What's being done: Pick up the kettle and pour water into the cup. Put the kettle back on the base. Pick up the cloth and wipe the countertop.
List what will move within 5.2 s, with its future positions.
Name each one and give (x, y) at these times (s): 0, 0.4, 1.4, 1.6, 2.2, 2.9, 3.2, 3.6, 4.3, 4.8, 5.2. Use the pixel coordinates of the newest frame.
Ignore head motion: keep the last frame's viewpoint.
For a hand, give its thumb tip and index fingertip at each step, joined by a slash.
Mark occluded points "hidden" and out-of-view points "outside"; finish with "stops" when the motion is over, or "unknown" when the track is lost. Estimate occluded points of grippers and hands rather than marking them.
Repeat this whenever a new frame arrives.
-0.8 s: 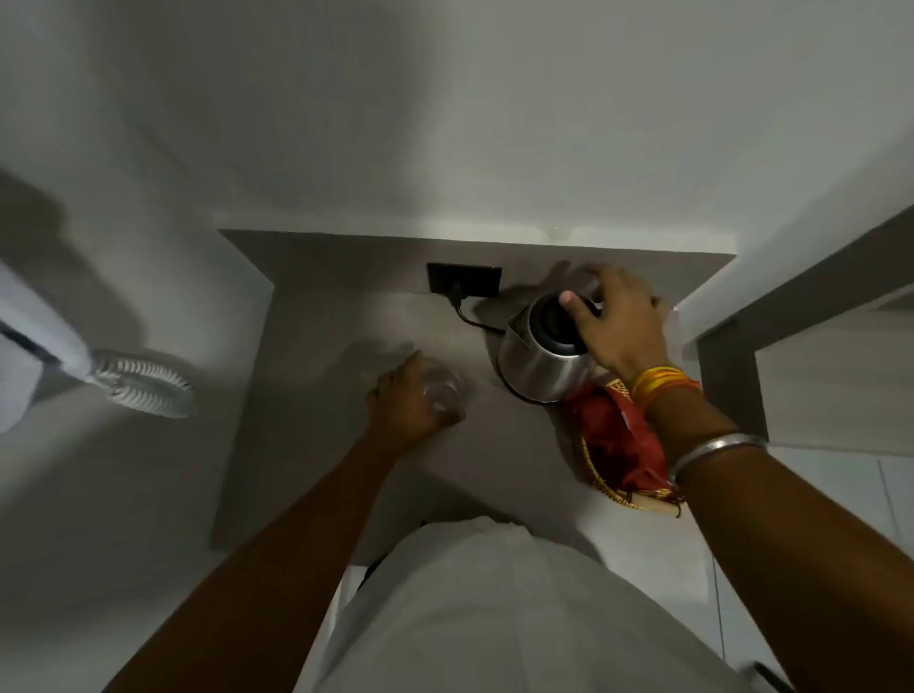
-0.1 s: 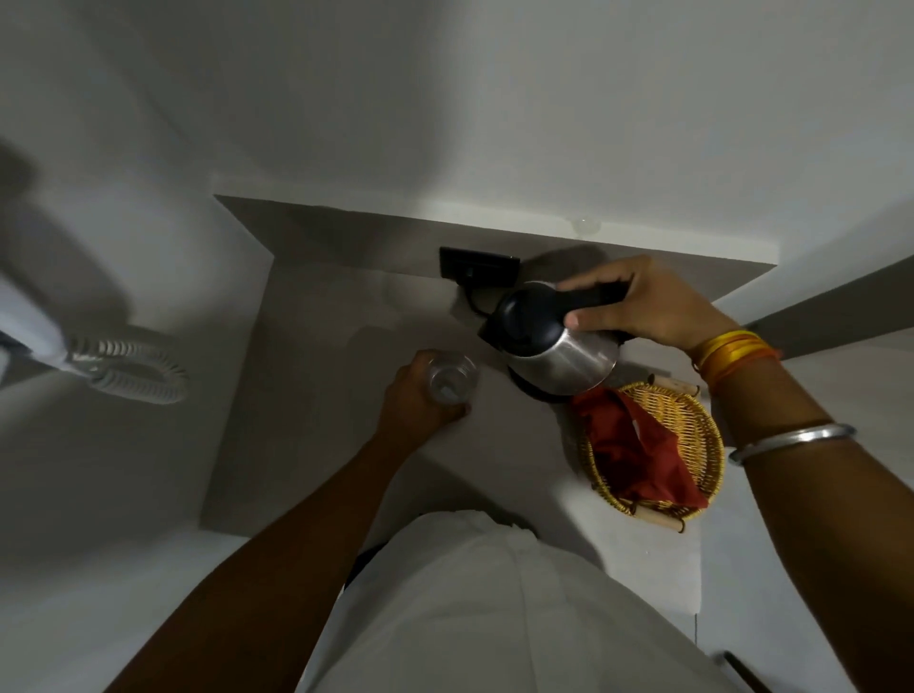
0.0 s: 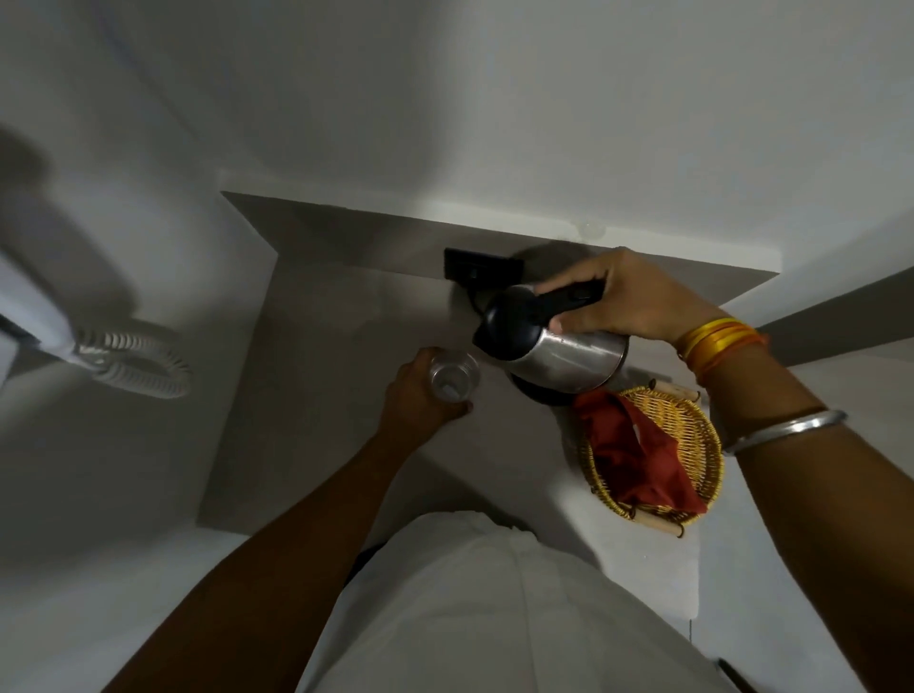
steel electric kettle with black lid and handle: (554, 337) (532, 348) (535, 349) (537, 347) (533, 347) (529, 356) (540, 351) (556, 335) (572, 347) stops
clear glass cup: (453, 377) (447, 374) (443, 389) (441, 391) (439, 394) (433, 393) (432, 393) (425, 398) (437, 403) (436, 410) (417, 431)
red cloth: (637, 453) (637, 453) (637, 453) (637, 453) (637, 453) (637, 453) (637, 453) (637, 453) (637, 453) (616, 440) (610, 426)
left hand: (475, 410)/(444, 360) (473, 407)/(438, 350) (463, 423)/(436, 371) (462, 425)/(438, 374) (461, 428)/(435, 376) (462, 425)/(425, 373) (458, 425)/(425, 376) (449, 432)/(426, 380) (464, 435)/(435, 384) (463, 442)/(442, 388) (445, 462)/(426, 408)
right hand: (556, 324)/(539, 289) (499, 340)/(474, 315) (471, 349)/(455, 317) (462, 346)/(449, 315) (466, 331)/(461, 311) (501, 327)/(493, 313) (569, 278)/(582, 308) (635, 272)/(633, 298) (651, 305)/(662, 328) (613, 414)/(650, 401) (609, 428)/(636, 417)

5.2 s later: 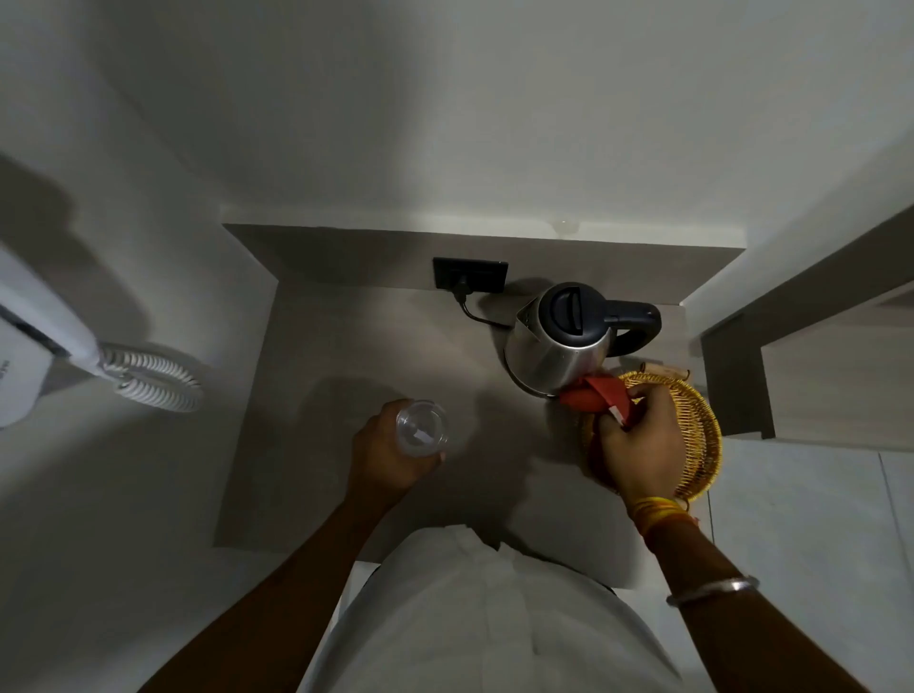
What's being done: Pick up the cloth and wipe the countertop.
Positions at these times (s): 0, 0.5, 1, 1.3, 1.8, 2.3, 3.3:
clear glass cup: (420, 429) (387, 432) (312, 410) (328, 407) (334, 394) (341, 382) (446, 405)
red cloth: (603, 404) (511, 425) (419, 438) (450, 362) (491, 429) (397, 491) (636, 425)
left hand: (449, 457)/(427, 406) (417, 457)/(391, 409) (346, 435)/(311, 385) (362, 436)/(331, 381) (363, 426)/(331, 367) (374, 410)/(338, 355) (468, 436)/(448, 391)
right hand: (603, 408)/(627, 395) (497, 453)/(523, 411) (429, 499)/(417, 442) (445, 405)/(454, 353) (493, 471)/(499, 415) (418, 513)/(403, 488) (625, 430)/(617, 413)

